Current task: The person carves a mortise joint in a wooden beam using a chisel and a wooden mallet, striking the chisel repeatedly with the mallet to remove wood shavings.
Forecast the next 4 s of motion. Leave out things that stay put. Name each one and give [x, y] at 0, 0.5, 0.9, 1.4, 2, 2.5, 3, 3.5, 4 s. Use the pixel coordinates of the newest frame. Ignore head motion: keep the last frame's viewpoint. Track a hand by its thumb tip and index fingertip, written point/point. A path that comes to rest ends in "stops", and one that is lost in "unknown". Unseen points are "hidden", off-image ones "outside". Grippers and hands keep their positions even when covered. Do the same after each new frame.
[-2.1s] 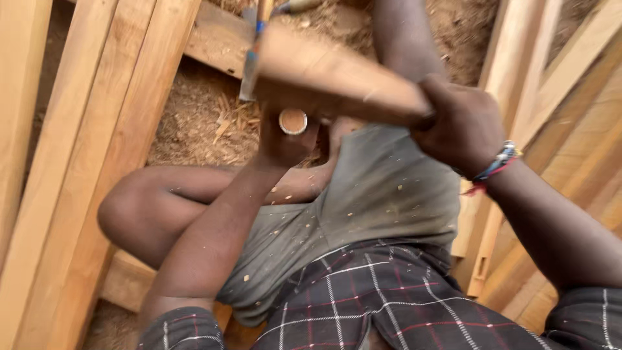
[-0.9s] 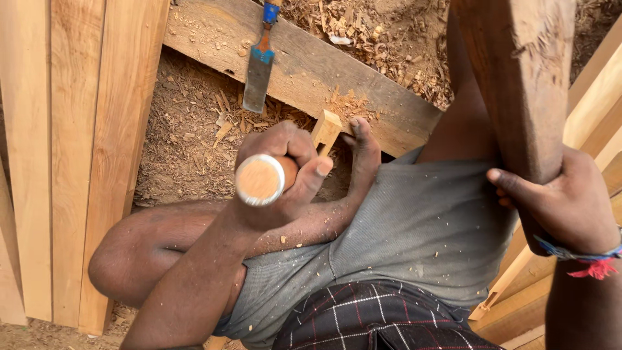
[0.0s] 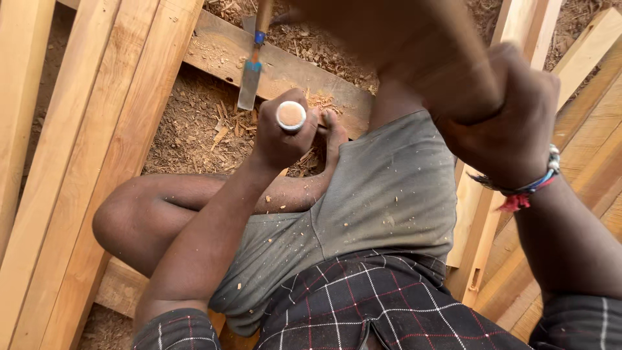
wooden mallet: [418, 49] [327, 75] [330, 128] [435, 64] [441, 69] [459, 88] [320, 71] [409, 79] [404, 65]
narrow chisel with metal-ringed wooden handle: [292, 119] [303, 125] [279, 117] [242, 105] [239, 89] [278, 110] [299, 116] [299, 125] [279, 133]
left hand: [315, 107]/[306, 115] [320, 125]/[313, 125] [320, 130]/[310, 134] [277, 87]/[263, 101] [272, 83]/[254, 91] [308, 105]/[291, 110] [319, 125]/[310, 128] [314, 139]/[310, 116] [321, 140]/[291, 124]
right hand: [427, 100]/[457, 93] [407, 127]/[421, 105] [405, 140]/[418, 136] [429, 134]/[444, 117] [433, 126]/[449, 114] [412, 119]/[428, 127] [401, 126]/[417, 105] [408, 149]/[424, 120] [408, 137]/[419, 129]

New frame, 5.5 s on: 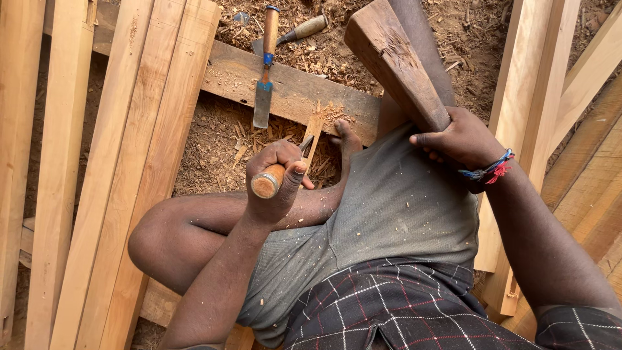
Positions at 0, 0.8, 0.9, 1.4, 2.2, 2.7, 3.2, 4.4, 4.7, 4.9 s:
wooden mallet: [400, 70] [401, 73] [401, 73] [400, 74] [398, 72] [402, 88] [393, 81] [392, 81] [390, 77] [387, 76]
narrow chisel with metal-ringed wooden handle: [282, 168] [281, 172] [281, 172] [280, 173] [293, 176] [286, 180] [285, 180] [268, 169] [304, 188] [306, 188]
left hand: [303, 168]/[296, 172] [303, 167]/[296, 173] [302, 170]/[296, 173] [301, 172]/[295, 175] [315, 171]/[308, 176] [310, 175]/[302, 179] [308, 175]/[300, 181] [283, 165]/[284, 163] [332, 198]/[321, 186] [335, 197]/[324, 188]

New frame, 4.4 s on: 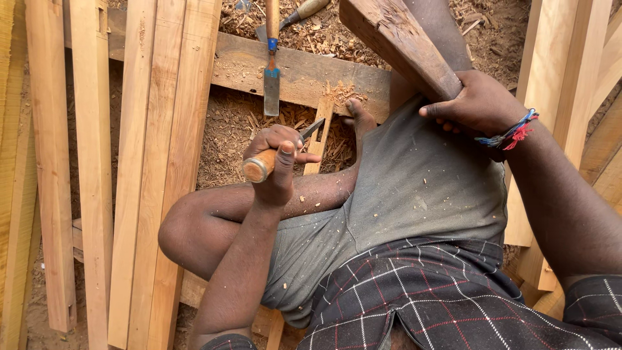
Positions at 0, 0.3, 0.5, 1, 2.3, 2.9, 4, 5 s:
wooden mallet: [403, 47] [400, 42] [398, 42] [410, 38] [354, 94] [342, 72] [334, 106] [612, 48]
narrow chisel with metal-ringed wooden handle: [277, 153] [315, 170] [318, 169] [278, 139] hidden [318, 118] hidden [325, 110]
left hand: [291, 147]/[293, 146] [344, 177]/[333, 166] [347, 176]/[336, 168] [293, 129]/[295, 135] [338, 136]/[327, 120] [344, 116]/[340, 124] [339, 129]/[336, 125] [344, 119]/[339, 126]
right hand: [424, 115]/[436, 104] [423, 114]/[437, 103] [422, 115]/[435, 104] [421, 113]/[436, 81] [450, 87]/[458, 84] [446, 88]/[457, 80] [426, 115]/[432, 108] [479, 82]/[487, 83]

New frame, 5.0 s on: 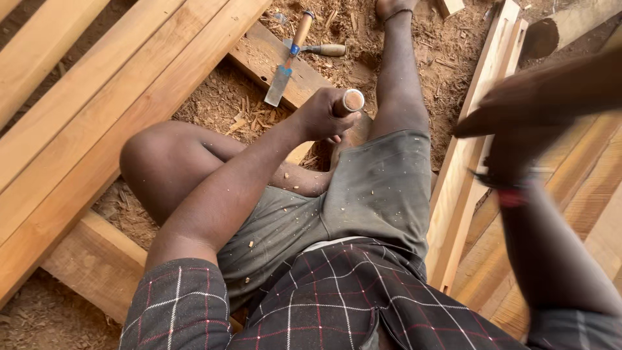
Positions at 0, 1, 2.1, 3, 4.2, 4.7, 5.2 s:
wooden mallet: [564, 92] [564, 7] [426, 16] [376, 80] [434, 19] [454, 20] [391, 46]
narrow chisel with metal-ringed wooden handle: [346, 105] [331, 104] [326, 102] [323, 115] [327, 102] [333, 100] [334, 103]
left hand: [357, 118]/[350, 123] [332, 98]/[330, 89] [328, 103]/[328, 95] [326, 107]/[332, 111] [330, 100]/[337, 104] [331, 102]/[332, 95] [328, 101]/[332, 99]
right hand: [492, 96]/[493, 101] [480, 92]/[501, 87] [445, 82]/[474, 84] [457, 84]/[462, 90] [484, 68]/[499, 71] [477, 67]/[491, 63] [446, 98]/[458, 94]

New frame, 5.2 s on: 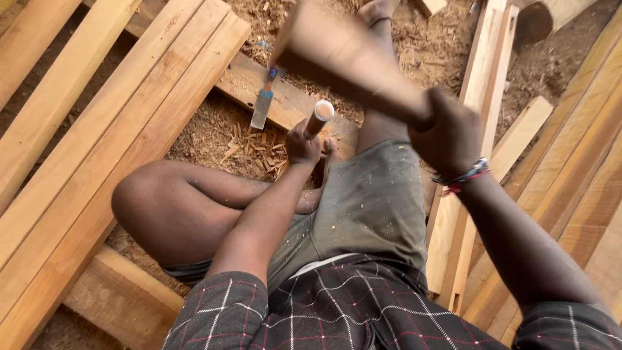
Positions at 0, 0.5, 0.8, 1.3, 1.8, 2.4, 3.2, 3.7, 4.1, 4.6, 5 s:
wooden mallet: [355, 68] [407, 110] [407, 105] [396, 108] [389, 103] [443, 73] [411, 95] [314, 103] [451, 78] [446, 66] [446, 132]
narrow chisel with metal-ringed wooden handle: [317, 123] [292, 73] [319, 86] [291, 83] [265, 93] [255, 91] [255, 102] [287, 113] [314, 123] [309, 109] [313, 108]
left hand: [310, 123]/[314, 120] [312, 77]/[303, 55] [330, 108]/[319, 80] [308, 89]/[310, 91] [269, 65]/[271, 82] [249, 59]/[253, 83] [245, 74]/[256, 91] [313, 133]/[305, 115] [328, 132]/[326, 127] [325, 122]/[325, 110] [328, 122]/[330, 110]
right hand: [416, 110]/[427, 105] [403, 163]/[412, 159] [399, 159]/[406, 159] [394, 159]/[403, 158] [388, 161]/[398, 154] [402, 113]/[409, 114] [377, 117]/[390, 117] [396, 102]/[405, 94] [428, 113]/[444, 116] [421, 93]/[432, 95] [412, 102]/[423, 111]

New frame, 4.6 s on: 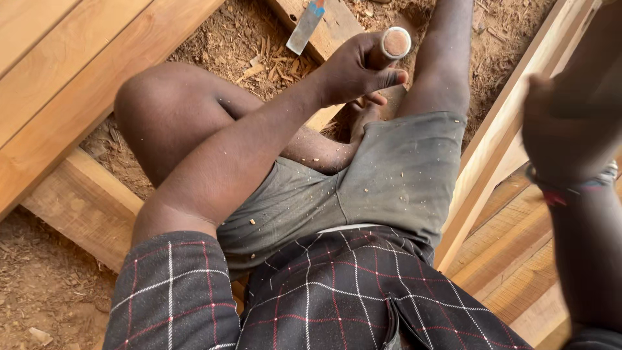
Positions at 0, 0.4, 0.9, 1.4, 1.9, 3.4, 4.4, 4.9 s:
wooden mallet: [595, 58] [545, 136] [621, 54] [510, 41] [441, 81] [530, 137] [539, 134] [539, 125]
narrow chisel with metal-ringed wooden handle: [387, 52] [391, 53] [388, 55] [396, 65] hidden [413, 75] [357, 45] [367, 33]
left hand: [404, 78]/[403, 61] [407, 78]/[409, 62] [402, 79]/[399, 68] [409, 88]/[408, 76] [415, 98]/[415, 81] [422, 93]/[418, 81] outside/[396, 4] [411, 6]/[380, 32]
right hand: [543, 81]/[551, 88] [523, 88]/[526, 103] [572, 85]/[564, 100] [581, 96]/[570, 107] [500, 127]/[509, 136] [519, 129]/[534, 126] [555, 106]/[560, 106] [572, 93]/[570, 96]

